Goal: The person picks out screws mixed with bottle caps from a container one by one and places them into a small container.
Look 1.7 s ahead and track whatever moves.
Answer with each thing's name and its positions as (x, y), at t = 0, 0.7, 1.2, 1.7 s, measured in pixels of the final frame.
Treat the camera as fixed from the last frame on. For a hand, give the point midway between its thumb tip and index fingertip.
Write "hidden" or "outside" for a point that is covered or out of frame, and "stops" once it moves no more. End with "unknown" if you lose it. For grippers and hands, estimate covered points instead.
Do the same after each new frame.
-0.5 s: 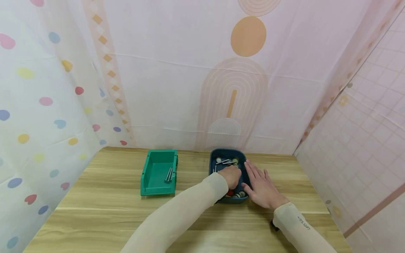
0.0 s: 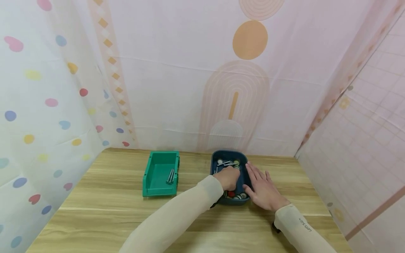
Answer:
left hand: (226, 181) (221, 176) (213, 173) unknown

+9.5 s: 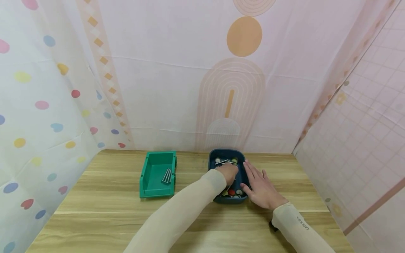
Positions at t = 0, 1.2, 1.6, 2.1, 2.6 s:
silver screw: hidden (225, 165) (218, 165) (200, 163) hidden
left hand: (222, 178) (215, 169) (210, 167) (193, 164) unknown

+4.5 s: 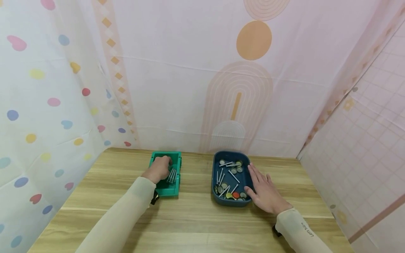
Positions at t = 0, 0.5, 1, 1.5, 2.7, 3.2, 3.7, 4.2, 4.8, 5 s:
left hand: (161, 165) (164, 164) (170, 160) (184, 161) (220, 172) (228, 177) (231, 184) (232, 184) (232, 183) (233, 181)

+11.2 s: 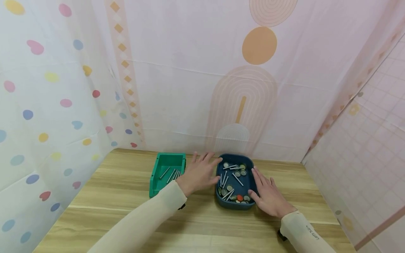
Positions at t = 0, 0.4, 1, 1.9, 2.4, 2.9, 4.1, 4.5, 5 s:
silver screw: hidden hidden hidden hidden hidden hidden (231, 175) (224, 172) (210, 170)
left hand: (211, 167) (221, 175) (227, 186) (231, 186) (228, 188) (232, 184) (223, 175) (216, 172) (203, 170)

